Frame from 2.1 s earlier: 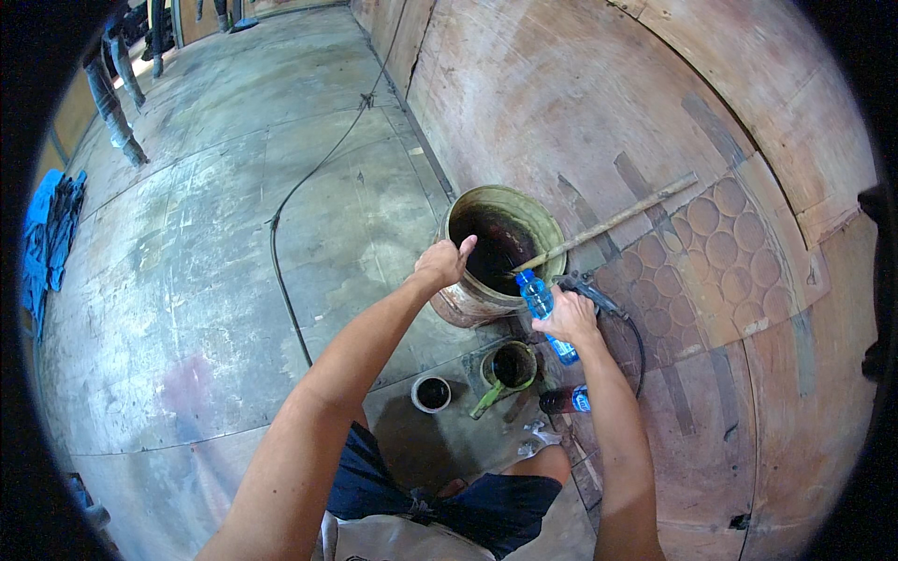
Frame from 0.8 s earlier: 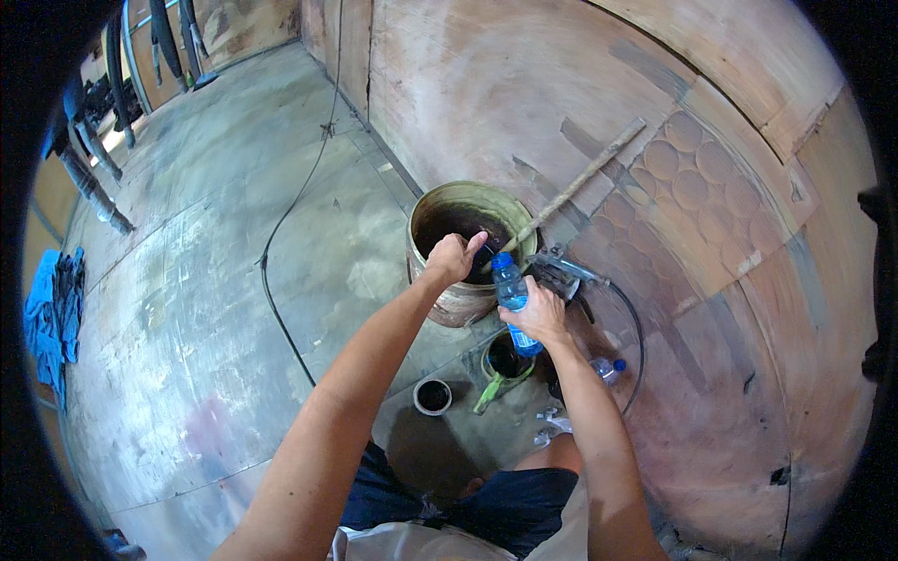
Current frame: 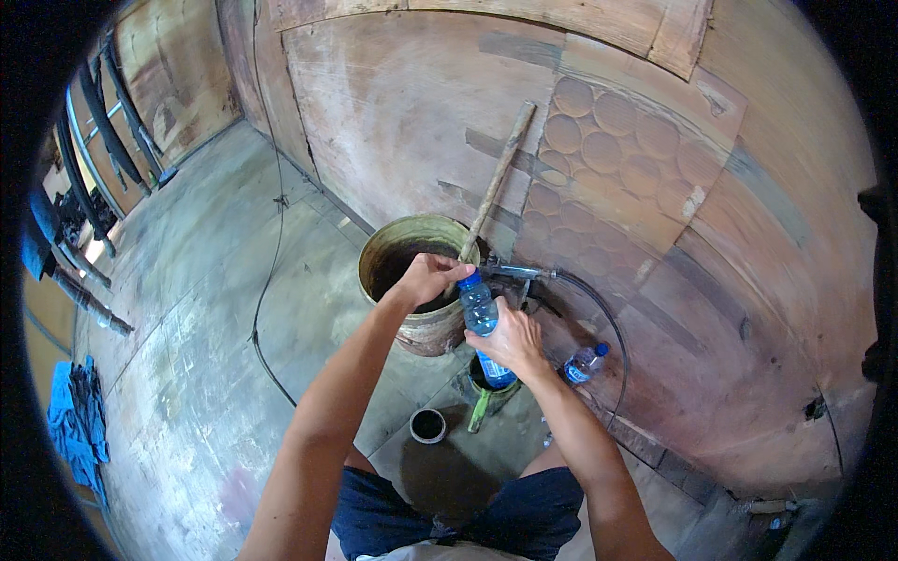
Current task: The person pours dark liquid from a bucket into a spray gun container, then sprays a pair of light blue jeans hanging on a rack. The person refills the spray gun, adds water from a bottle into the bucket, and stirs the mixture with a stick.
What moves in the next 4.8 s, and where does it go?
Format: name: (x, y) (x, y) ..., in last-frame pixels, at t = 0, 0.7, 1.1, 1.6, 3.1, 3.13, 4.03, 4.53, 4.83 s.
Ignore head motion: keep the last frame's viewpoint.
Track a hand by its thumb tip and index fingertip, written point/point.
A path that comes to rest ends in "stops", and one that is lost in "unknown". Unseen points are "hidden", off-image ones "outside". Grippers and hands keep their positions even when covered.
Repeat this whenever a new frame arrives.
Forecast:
clear water bottle with blue cap and label: (485, 328) (544, 403) (690, 381) (609, 396) hidden hidden (464, 394) stops
long wooden stick: (497, 181) (497, 181) (497, 181) (497, 181) (482, 201) (475, 199) (445, 212) (444, 217) (450, 204)
left hand: (471, 270)/(465, 274) (542, 330)/(564, 325) (371, 330)/(374, 329) (310, 428)/(305, 430) (354, 443)/(337, 426) (355, 441)/(338, 425) (370, 437)/(352, 414) stops
right hand: (472, 334)/(499, 310) (567, 419)/(515, 380) (677, 392)/(690, 380) (597, 403)/(622, 400) (478, 186)/(497, 185) (472, 185)/(490, 182) (453, 210)/(457, 206) (454, 212)/(459, 209) (454, 205)/(461, 200)

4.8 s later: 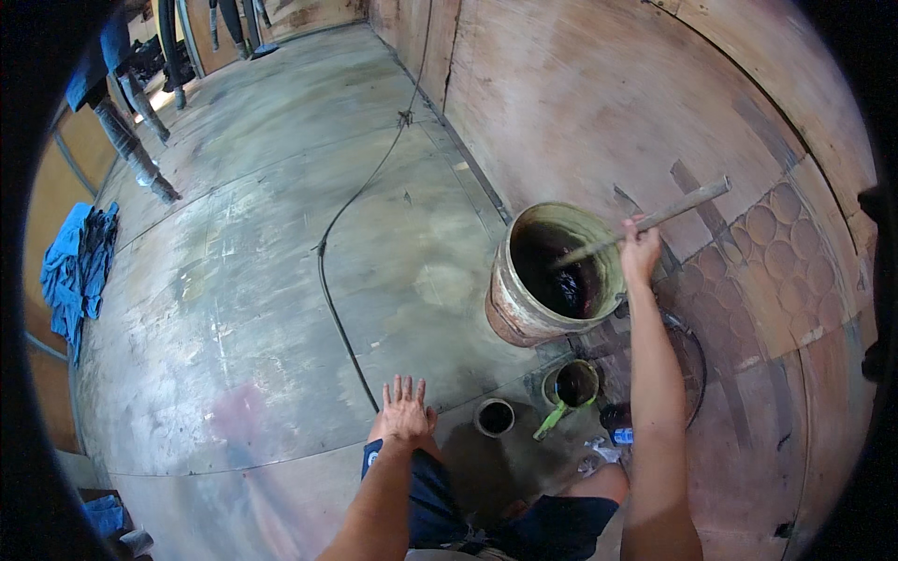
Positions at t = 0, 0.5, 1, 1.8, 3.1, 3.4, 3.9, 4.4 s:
long wooden stick: (643, 226) (640, 231) (638, 233) (652, 218) (649, 237) (639, 240) (643, 245) (649, 246)
right hand: (628, 221)/(634, 218) (625, 226)/(630, 224) (623, 228)/(629, 222) (632, 220)/(640, 215) (637, 232)/(641, 226) (629, 235)/(633, 231) (633, 240)/(637, 236) (637, 239)/(643, 234)

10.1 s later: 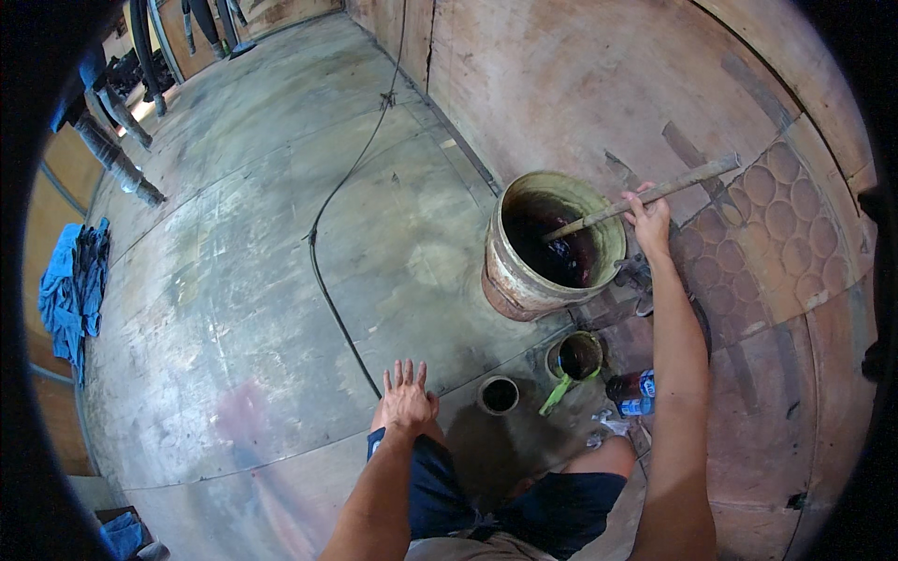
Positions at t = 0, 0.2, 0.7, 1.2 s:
long wooden stick: (641, 199) (654, 206) (699, 230) (736, 253)
right hand: (628, 193)/(636, 189) (637, 202)/(646, 198) (688, 222)/(695, 219) (760, 238)/(762, 236)

